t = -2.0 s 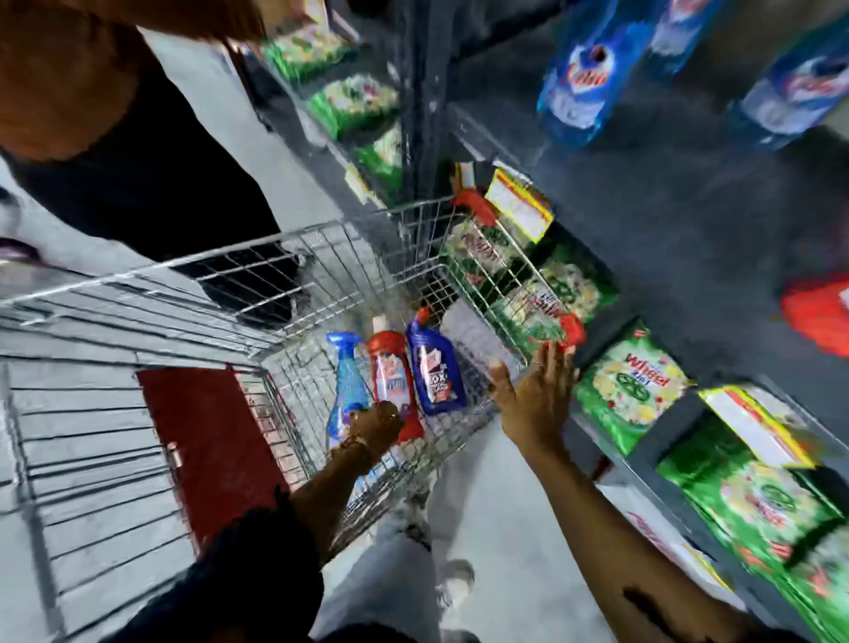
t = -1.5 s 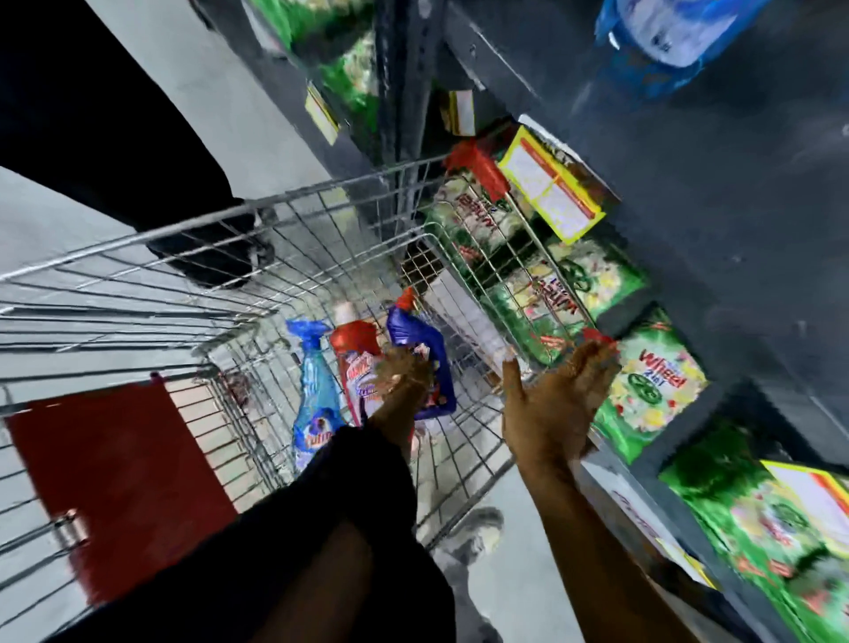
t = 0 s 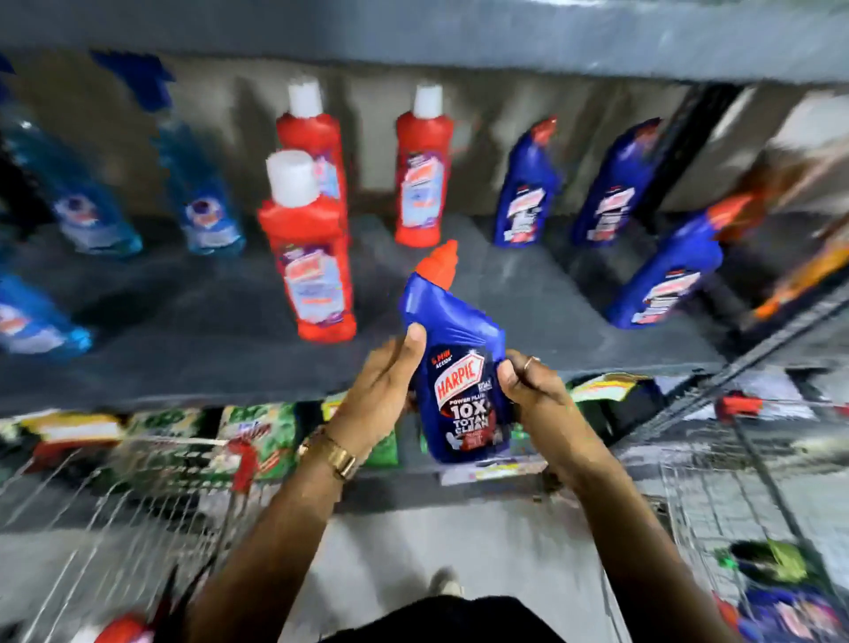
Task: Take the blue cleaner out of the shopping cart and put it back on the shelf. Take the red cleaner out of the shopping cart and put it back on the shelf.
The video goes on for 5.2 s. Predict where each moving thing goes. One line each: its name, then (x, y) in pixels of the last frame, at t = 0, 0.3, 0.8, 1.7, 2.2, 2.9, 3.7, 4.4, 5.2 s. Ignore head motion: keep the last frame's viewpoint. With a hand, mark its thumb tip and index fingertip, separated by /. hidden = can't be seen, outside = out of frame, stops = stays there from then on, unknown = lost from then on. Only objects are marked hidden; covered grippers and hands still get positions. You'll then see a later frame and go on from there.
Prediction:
dark blue Harpic toilet cleaner bottle: (456, 365) (565, 274) (575, 264) stops
red Harpic bottle with white cap: (122, 631) (122, 631) (122, 631) (122, 631) (122, 631) (175, 599) (112, 502) (438, 270) (457, 253)
left hand: (422, 328)/(458, 347) (544, 252)/(564, 246) (562, 245)/(566, 238) (260, 408)/(288, 406) outside (199, 595)/(179, 614) (128, 539)/(112, 494) (412, 295)/(421, 274) (438, 262)/(440, 245)
right hand: (493, 366)/(473, 360) (586, 289)/(575, 265) (595, 273)/(593, 251) (341, 426)/(334, 428) (185, 510)/(223, 466) (183, 508)/(211, 467) (176, 514)/(159, 513) (458, 309)/(441, 289) (474, 284)/(468, 268)

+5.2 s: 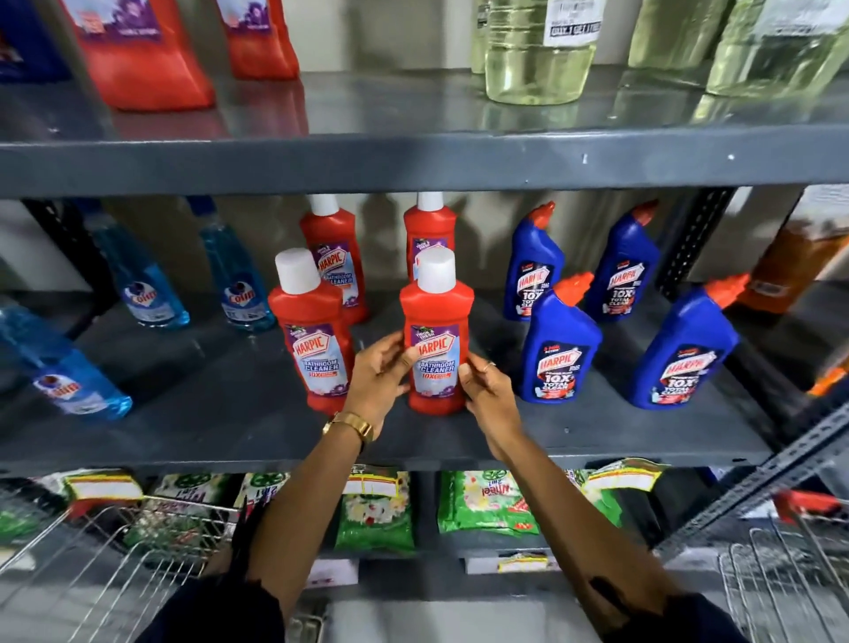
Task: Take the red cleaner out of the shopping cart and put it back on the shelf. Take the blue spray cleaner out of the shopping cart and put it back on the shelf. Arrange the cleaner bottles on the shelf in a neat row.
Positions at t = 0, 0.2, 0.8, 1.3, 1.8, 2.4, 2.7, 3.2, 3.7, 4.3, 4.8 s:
blue Colin spray bottle: outside outside outside outside outside (10, 589) (137, 496) (227, 425) (190, 338) (212, 339) (207, 336)
left hand: (418, 348)/(418, 333) (413, 363)/(407, 347) (125, 627)/(137, 619) outside outside outside/(45, 615) (122, 487)/(134, 465) (204, 399)/(235, 384) (168, 345)/(184, 325) (185, 348)/(189, 331) (247, 392)/(175, 363)
right hand: (458, 368)/(453, 351) (464, 389)/(466, 374) (208, 593)/(210, 600) outside outside outside/(79, 635) (199, 620)/(196, 547) (254, 543)/(258, 479) (202, 421)/(195, 371) (220, 411)/(233, 372) (280, 401)/(348, 382)

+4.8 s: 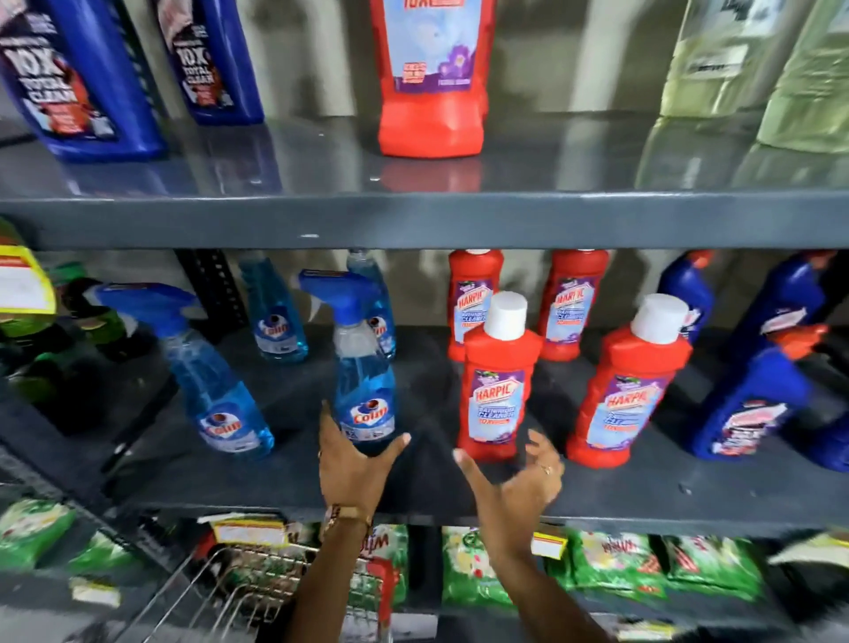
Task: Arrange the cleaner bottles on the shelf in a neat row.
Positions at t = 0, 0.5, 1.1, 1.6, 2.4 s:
red Harpic bottle with white cap: (496, 386) (490, 376) (488, 377) (479, 377) (498, 381)
left hand: (406, 435)/(327, 401) (404, 435)/(318, 406) (504, 485)/(423, 437) (521, 437)/(459, 417) (675, 473)/(565, 422)
right hand: (457, 450)/(521, 431) (443, 434)/(494, 408) (578, 464)/(617, 496) (567, 456)/(615, 417) (704, 463)/(786, 449)

